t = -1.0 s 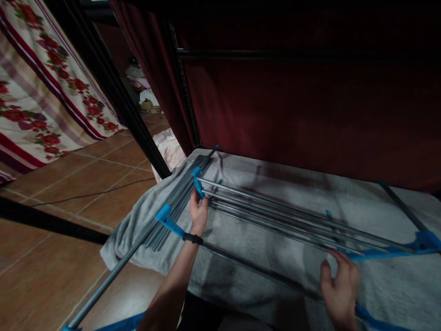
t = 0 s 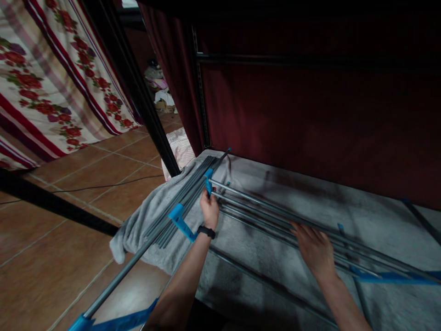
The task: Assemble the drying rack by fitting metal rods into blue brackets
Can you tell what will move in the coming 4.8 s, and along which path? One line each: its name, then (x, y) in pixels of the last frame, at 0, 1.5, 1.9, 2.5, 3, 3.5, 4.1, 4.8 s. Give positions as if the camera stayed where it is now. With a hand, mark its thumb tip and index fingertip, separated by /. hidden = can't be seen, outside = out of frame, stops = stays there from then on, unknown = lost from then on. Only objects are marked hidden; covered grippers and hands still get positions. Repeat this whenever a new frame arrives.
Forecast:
right hand: (294, 232)/(291, 224) (290, 228)/(297, 234) (289, 228)/(297, 232) (289, 229)/(293, 231) (287, 225)/(289, 224) (288, 225)/(289, 226) (288, 228)/(290, 228) (306, 244)/(297, 230)

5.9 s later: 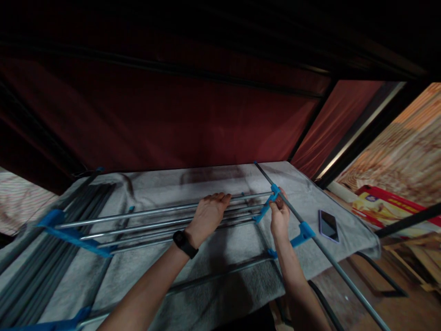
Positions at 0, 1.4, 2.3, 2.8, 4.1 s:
left hand: (224, 204)/(231, 200) (224, 204)/(231, 200) (223, 205)/(229, 202) (223, 205)/(229, 203) (178, 215)/(183, 213)
right hand: (272, 202)/(277, 188) (271, 201)/(275, 188) (269, 199)/(273, 189) (268, 199)/(272, 189) (267, 204)/(275, 198)

